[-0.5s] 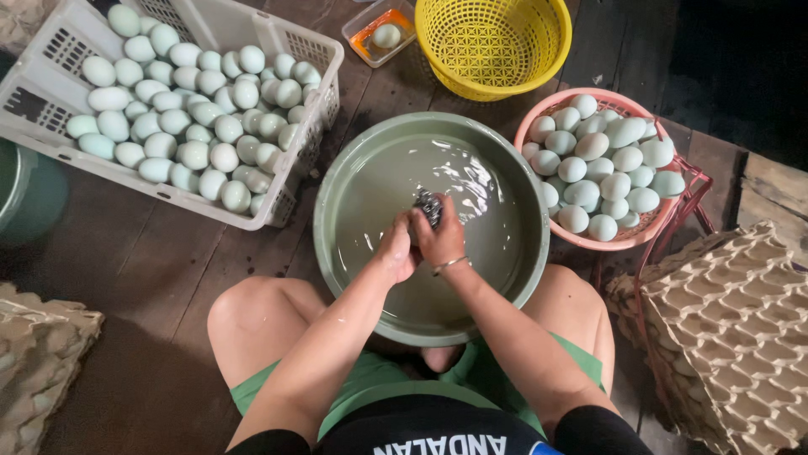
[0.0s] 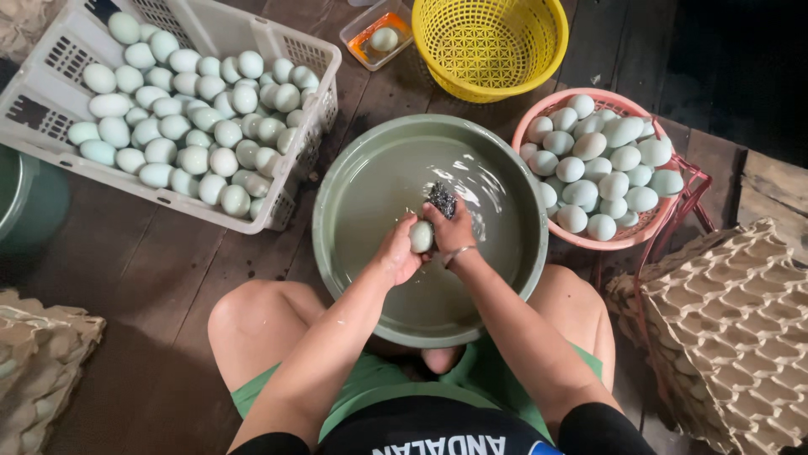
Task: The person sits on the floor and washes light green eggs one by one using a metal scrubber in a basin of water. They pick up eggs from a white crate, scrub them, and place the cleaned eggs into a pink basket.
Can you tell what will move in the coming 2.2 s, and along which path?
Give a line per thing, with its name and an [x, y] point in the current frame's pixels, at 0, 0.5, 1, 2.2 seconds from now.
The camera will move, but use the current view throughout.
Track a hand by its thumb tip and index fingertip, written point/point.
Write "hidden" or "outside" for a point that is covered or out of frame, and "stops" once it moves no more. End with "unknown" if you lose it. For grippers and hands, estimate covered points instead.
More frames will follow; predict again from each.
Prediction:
metal scrubber: [441, 200] [436, 202] [419, 215] [433, 201]
left hand: [416, 213]/[420, 221] [404, 206]/[412, 217] [401, 204]/[413, 210] [412, 207]/[419, 218]
right hand: [421, 207]/[435, 198] [428, 215]/[446, 194] [426, 206]/[451, 193] [413, 211]/[430, 199]

